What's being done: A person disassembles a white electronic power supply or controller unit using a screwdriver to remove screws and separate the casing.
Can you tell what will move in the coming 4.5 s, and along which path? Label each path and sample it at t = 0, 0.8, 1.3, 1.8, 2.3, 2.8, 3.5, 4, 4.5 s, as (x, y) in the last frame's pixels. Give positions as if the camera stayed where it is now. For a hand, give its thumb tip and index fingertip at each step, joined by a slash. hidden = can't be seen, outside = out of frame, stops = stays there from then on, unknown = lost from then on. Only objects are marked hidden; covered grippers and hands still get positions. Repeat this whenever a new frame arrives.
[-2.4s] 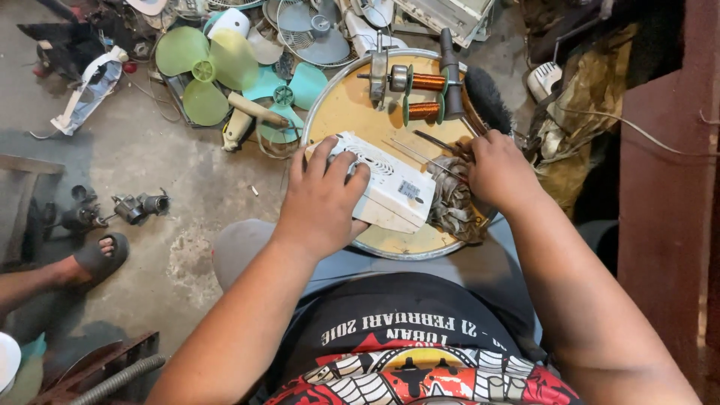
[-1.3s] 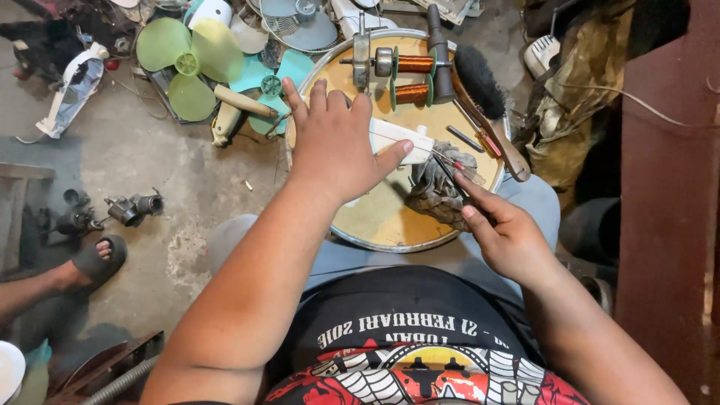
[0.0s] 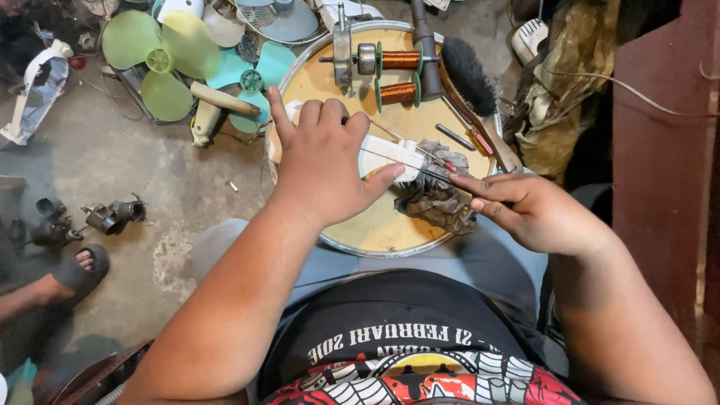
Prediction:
white plastic appliance housing: (369, 149) (368, 148) (366, 141) (358, 148) (348, 141) (349, 137) stops
white vented base cover: (368, 164) (365, 162) (363, 155) (360, 166) (343, 158) (343, 156) stops
brown-handled screwdriver: (468, 188) (463, 192) (457, 188) (468, 194) (442, 177) (441, 173) (443, 164) (437, 181) (442, 161)
left hand: (398, 166)/(355, 131) (397, 166)/(361, 116) (395, 158)/(363, 112) (400, 173)/(358, 138) (401, 178)/(361, 150) (401, 178)/(370, 152) (398, 178)/(372, 162) (397, 171)/(373, 158) (397, 176)/(374, 156)
right hand: (479, 208)/(454, 183) (468, 210)/(447, 184) (462, 212)/(445, 175) (466, 212)/(453, 189) (461, 203)/(442, 173) (485, 214)/(448, 164) (483, 190)/(438, 167) (460, 213)/(430, 157) (484, 181)/(441, 160)

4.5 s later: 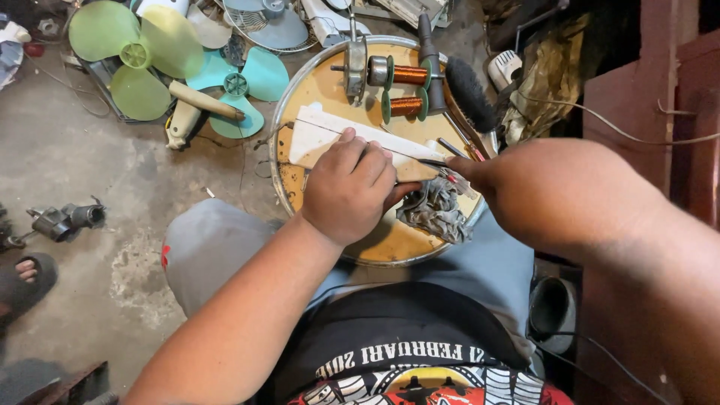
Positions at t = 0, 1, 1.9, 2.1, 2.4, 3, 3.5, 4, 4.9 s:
white plastic appliance housing: (371, 138) (369, 140) (355, 164) (359, 167) (357, 159) (382, 177) (392, 174) (399, 174) (397, 178)
white vented base cover: (362, 154) (360, 158) (349, 184) (353, 189) (354, 196) hidden hidden hidden hidden
brown-handled screwdriver: (456, 168) (450, 183) (419, 175) (427, 184) (431, 206) (496, 195) (516, 184) (539, 155) (515, 130)
left hand: (414, 180)/(394, 160) (409, 175)/(391, 157) (321, 143)/(297, 137) (330, 169)/(307, 118) (366, 211)/(323, 112) (387, 243)/(396, 172) (420, 238)/(405, 177) (424, 239)/(411, 185) (428, 242)/(410, 195)
right hand: (498, 187)/(452, 167) (464, 218)/(453, 170) (410, 211)/(409, 170) (412, 221)/(415, 184) (413, 223)/(415, 204) (508, 227)/(518, 203) (541, 222)/(580, 175) (707, 119)/(609, 146) (593, 90)/(542, 124)

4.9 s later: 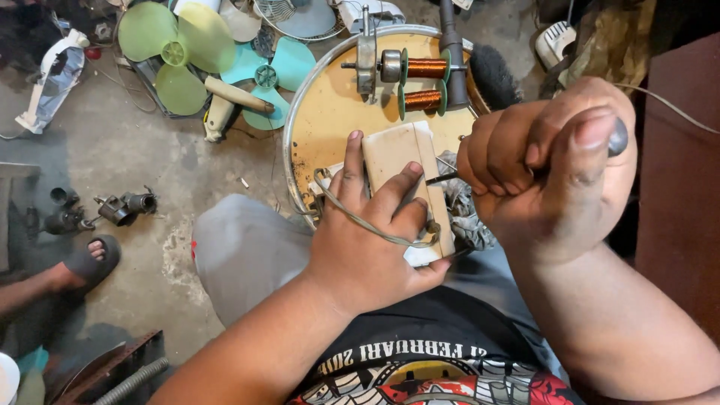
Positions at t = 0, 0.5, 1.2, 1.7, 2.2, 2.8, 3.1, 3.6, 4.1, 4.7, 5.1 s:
white plastic appliance housing: (409, 186) (410, 186) (402, 203) (401, 205) (382, 190) (371, 158) (388, 158) (395, 196) (379, 170) (381, 171) (382, 177)
white vented base cover: hidden hidden hidden hidden hidden (372, 207) (370, 205) (374, 201) (361, 187) stops
brown-handled screwdriver: (518, 161) (502, 134) (429, 154) (438, 156) (450, 171) (444, 160) (444, 161) (422, 153) (544, 205) (506, 211) (502, 232)
left hand: (441, 255)/(422, 205) (440, 242)/(419, 201) (414, 255)/(391, 143) (418, 254)/(394, 146) (392, 284)/(358, 155) (341, 210)/(352, 146) (336, 173)/(331, 141) (400, 195)/(363, 110) (378, 166)/(315, 121) (381, 167)/(317, 127) (377, 175)/(313, 131)
right hand: (606, 125)/(555, 149) (565, 87)/(532, 129) (402, 184)/(391, 136) (408, 177)/(396, 142) (408, 182)/(422, 140) (414, 190)/(414, 127) (391, 195)/(411, 126) (385, 169)/(407, 121) (640, 166)/(594, 194) (569, 181)/(542, 206) (566, 225)/(532, 237)

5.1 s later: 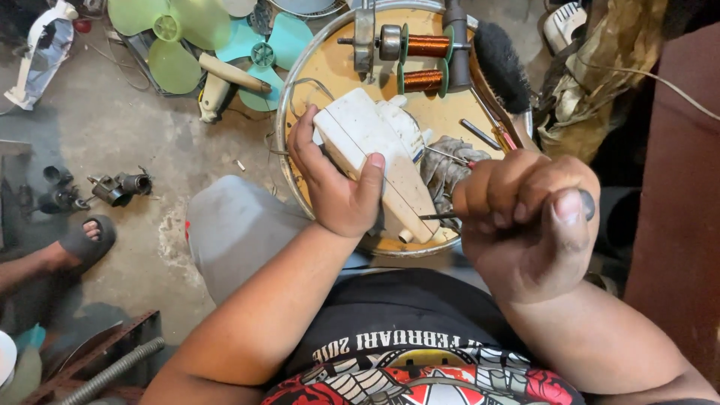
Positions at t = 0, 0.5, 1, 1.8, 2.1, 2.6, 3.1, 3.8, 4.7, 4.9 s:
brown-handled screwdriver: (501, 210) (484, 190) (486, 196) (474, 189) (464, 181) (470, 166) (477, 158) (447, 158) (425, 162) (423, 162)
left hand: (377, 157)/(313, 111) (363, 165)/(307, 119) (374, 157)/(312, 116) (377, 162)/(312, 120) (376, 164)/(312, 120) (375, 163)/(310, 123) (371, 167)/(310, 123) (376, 166)/(313, 122) (429, 254)/(369, 161) (427, 235)/(389, 171)
right hand: (565, 202)/(531, 216) (535, 151)/(518, 188) (522, 181)/(516, 206) (504, 168)/(495, 193) (487, 172)/(485, 188) (498, 120)/(499, 135) (504, 102)/(512, 131) (448, 156)/(458, 162) (391, 197)/(397, 132) (395, 188)/(395, 132)

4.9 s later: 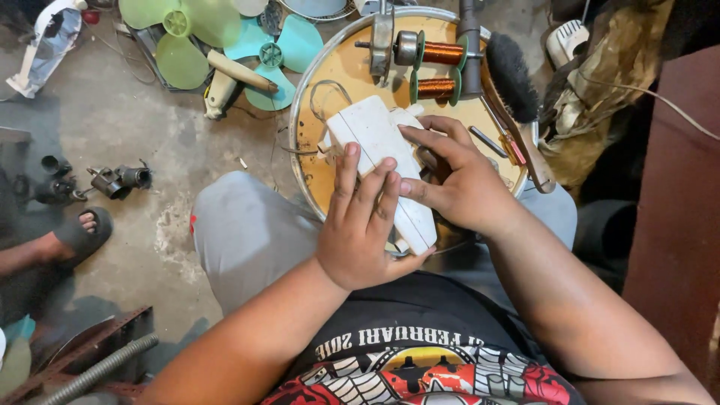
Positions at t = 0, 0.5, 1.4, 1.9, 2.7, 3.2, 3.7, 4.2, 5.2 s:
white plastic appliance housing: (387, 166) (383, 163) (394, 154) (398, 153) (390, 154) (396, 158) (398, 161) (401, 161) (395, 162)
white vented base cover: (367, 180) (363, 179) (369, 165) (369, 164) (367, 167) (367, 173) (368, 177) (373, 177) (367, 176)
brown-handled screwdriver: (431, 165) (430, 159) (506, 199) (493, 241) (516, 197) (456, 124) (400, 79) (388, 63) (423, 82)
left hand: (432, 237)/(400, 173) (429, 235)/(405, 191) (437, 230)/(418, 193) (439, 235)/(420, 200) (434, 227)/(408, 203) (436, 228)/(413, 204) (428, 232)/(414, 209) (431, 234)/(417, 201) (431, 233)/(406, 203)
right hand: (402, 190)/(404, 135) (400, 189)/(401, 130) (578, 159)/(557, 171) (527, 256)/(531, 272) (596, 201)/(584, 223) (520, 73)/(509, 100) (442, 14)/(442, 43) (431, 28)/(442, 50) (459, 12)/(447, 48)

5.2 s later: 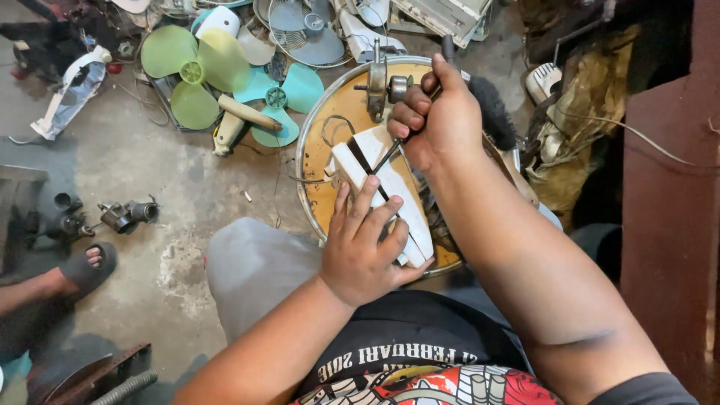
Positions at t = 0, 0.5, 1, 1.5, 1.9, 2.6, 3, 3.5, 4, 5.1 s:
white plastic appliance housing: (393, 186) (393, 186) (396, 178) (402, 186) (391, 178) (390, 173) (402, 164) stops
white vented base cover: (368, 199) (366, 198) (368, 195) (373, 197) (367, 196) (374, 205) (371, 215) (380, 220) (359, 211) (331, 228)
brown-handled screwdriver: (416, 115) (495, 153) (487, 173) (479, 170) (473, 167) stops
left hand: (428, 250)/(404, 223) (425, 256)/(401, 222) (433, 249)/(406, 212) (438, 266)/(406, 220) (418, 271)/(393, 204) (420, 267)/(390, 208) (416, 271)/(393, 220) (428, 282)/(401, 226) (397, 277)/(373, 214) (328, 249)/(318, 204)
right hand: (445, 57)/(436, 87) (547, 126)/(533, 131) (475, 169)/(487, 163) (447, 183)/(457, 156) (393, 193)/(404, 154) (400, 193)/(404, 154) (415, 192)/(420, 156) (398, 212)/(418, 156) (401, 226)/(414, 157) (417, 219)/(421, 156)

